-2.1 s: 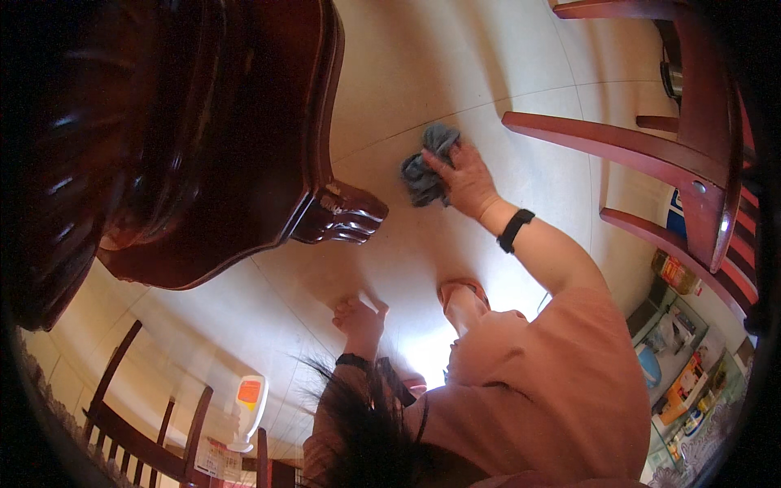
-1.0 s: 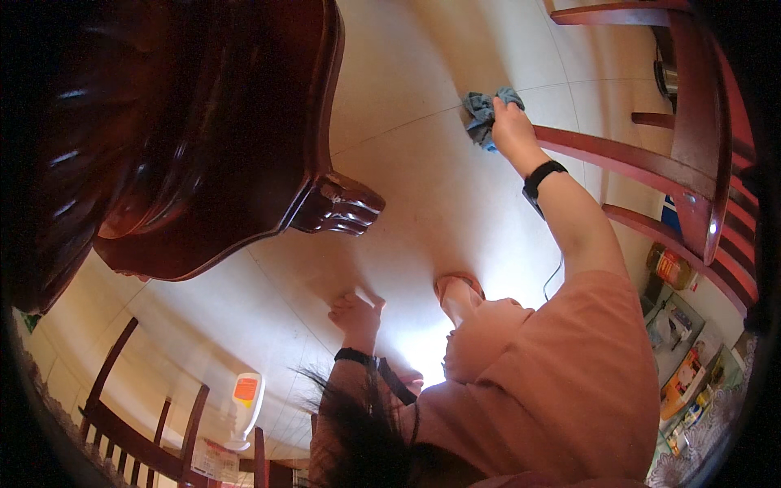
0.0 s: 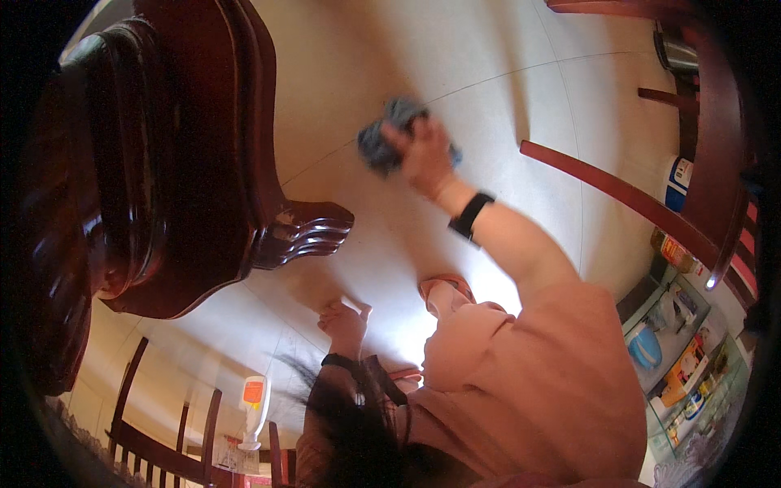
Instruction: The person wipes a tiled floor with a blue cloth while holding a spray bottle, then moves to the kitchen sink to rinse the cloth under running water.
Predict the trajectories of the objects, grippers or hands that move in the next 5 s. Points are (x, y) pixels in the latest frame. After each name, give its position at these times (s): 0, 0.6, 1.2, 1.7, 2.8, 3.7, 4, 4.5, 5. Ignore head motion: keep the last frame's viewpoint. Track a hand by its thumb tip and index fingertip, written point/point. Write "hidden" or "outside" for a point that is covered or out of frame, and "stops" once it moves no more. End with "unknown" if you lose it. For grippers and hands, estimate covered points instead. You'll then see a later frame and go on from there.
blue cleaning cloth: (398, 138) (518, 170) (498, 97) (374, 185) (363, 269) (353, 239) (392, 212) (333, 269) (405, 208)
left hand: (368, 311)/(334, 306) (368, 303)/(336, 295) (367, 301)/(335, 296) (368, 300)/(334, 290) (336, 346)/(317, 349) (321, 392)/(314, 398) (323, 387)/(318, 394) (330, 381)/(322, 386) (335, 379)/(328, 384)
right hand: (404, 143)/(389, 125) (507, 184)/(518, 162) (495, 94)/(496, 66) (371, 188)/(344, 186) (366, 264)/(354, 245) (368, 232)/(345, 221) (389, 214)/(372, 190) (343, 258)/(323, 239) (404, 223)/(403, 197)

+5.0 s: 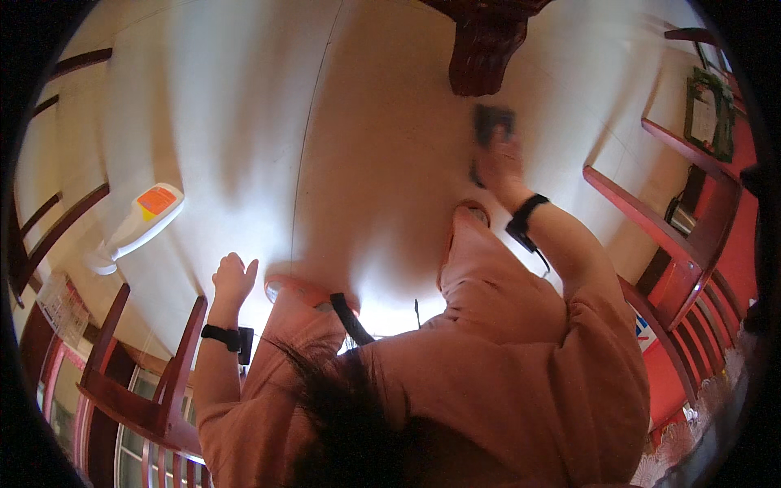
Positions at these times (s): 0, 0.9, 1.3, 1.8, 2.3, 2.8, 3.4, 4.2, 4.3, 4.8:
blue cleaning cloth: (492, 135) (505, 143) (501, 139) (488, 161) (494, 140) (493, 157) (563, 200) (398, 120) (465, 126) (455, 115)
left hand: (255, 265)/(239, 267) (264, 255)/(248, 256) (265, 254)/(248, 254) (264, 254)/(245, 254) (262, 256)/(244, 256) (263, 256)/(246, 257) (258, 266)/(243, 265) (258, 258)/(242, 260) (252, 256)/(237, 259) (249, 265)/(238, 272)
right hand: (481, 145)/(496, 127) (505, 163)/(502, 140) (505, 162)/(499, 140) (501, 159)/(494, 136) (500, 157)/(496, 134) (502, 161)/(500, 138) (564, 208)/(577, 195) (410, 124)/(408, 106) (470, 131)/(469, 107) (454, 142)/(457, 119)

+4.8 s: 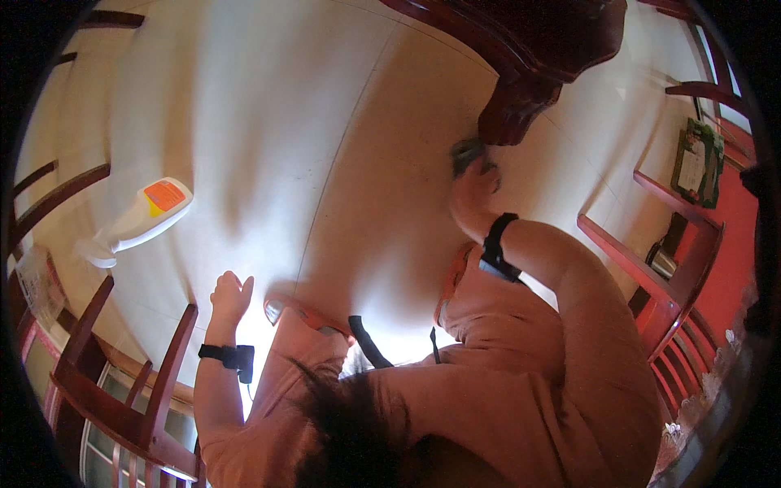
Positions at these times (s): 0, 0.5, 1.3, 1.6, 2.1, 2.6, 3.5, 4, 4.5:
blue cleaning cloth: (469, 157) (444, 124) (401, 246) (365, 218) (370, 291) (288, 173) (334, 165) (399, 60) (472, 77)
left hand: (249, 280)/(235, 285) (199, 325)/(188, 331) (258, 285)/(244, 284) (258, 285)/(244, 285) (260, 288)/(248, 293) (259, 293)/(247, 297) (239, 272)/(222, 273) (237, 255)/(212, 259) (236, 257)/(211, 263)
right hand: (465, 183)/(470, 161) (449, 128)/(456, 98) (418, 270)/(395, 256) (375, 226)/(347, 225) (377, 305)/(357, 306) (305, 192)/(280, 190) (355, 167)/(329, 144) (395, 81)/(404, 52) (481, 59)/(488, 52)

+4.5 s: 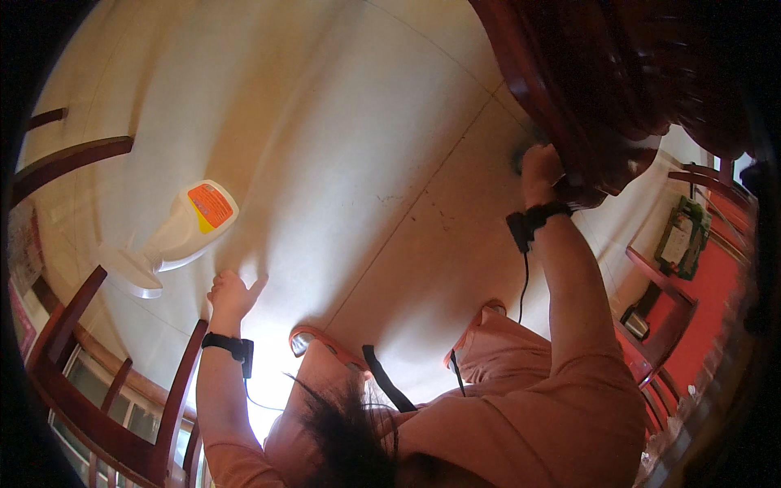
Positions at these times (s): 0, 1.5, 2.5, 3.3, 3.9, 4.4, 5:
blue cleaning cloth: (527, 156) (404, 91) (377, 189) (274, 157) (421, 112) (447, 195) (427, 199)
right hand: (540, 144)/(547, 137) (420, 91)/(420, 56) (400, 182)/(372, 177) (290, 163)/(261, 169) (429, 121)/(408, 107) (468, 194)/(453, 173) (440, 188)/(451, 162)

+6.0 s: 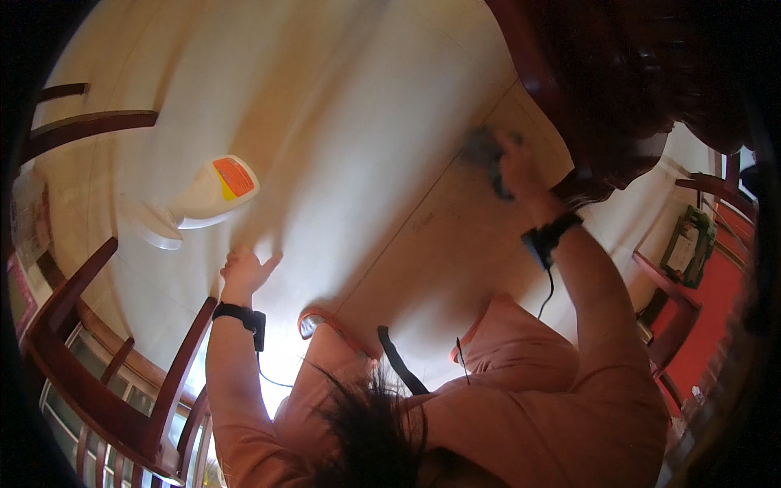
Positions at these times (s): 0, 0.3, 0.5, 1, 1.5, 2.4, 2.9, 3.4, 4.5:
blue cleaning cloth: (489, 155) (465, 137) (442, 178) (459, 82) (478, 61) outside outside outside (438, 27)
right hand: (501, 154)/(493, 135) (480, 145)/(481, 125) (465, 173)/(453, 147) (469, 91)/(470, 71) (493, 79)/(474, 62) (478, 25)/(477, 17) (467, 1)/outside (461, 4)/outside (448, 24)/(432, 8)

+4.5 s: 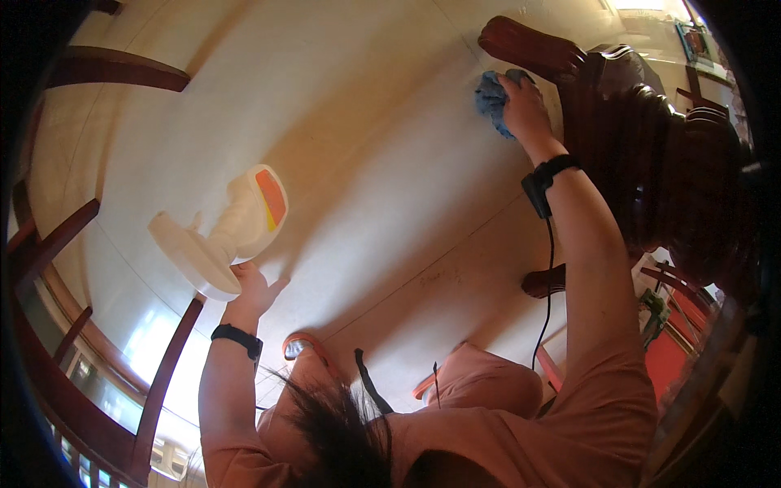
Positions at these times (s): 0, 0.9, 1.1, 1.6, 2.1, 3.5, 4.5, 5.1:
blue cleaning cloth: (499, 100) (499, 193) (465, 245) (547, 266) (508, 278) (429, 273) (491, 304) (405, 272)
left hand: (282, 281)/(244, 263) (276, 281)/(237, 263) (272, 280)/(234, 262) (272, 274)/(234, 254) (264, 268)/(235, 263) (283, 313)/(268, 312) (298, 315)/(282, 312) (296, 314)/(280, 312)
right hand: (510, 102)/(502, 80) (495, 213)/(504, 191) (470, 259)/(467, 237) (534, 275)/(536, 262) (511, 281)/(517, 264) (445, 281)/(438, 267) (493, 305)/(504, 290) (388, 286)/(397, 266)

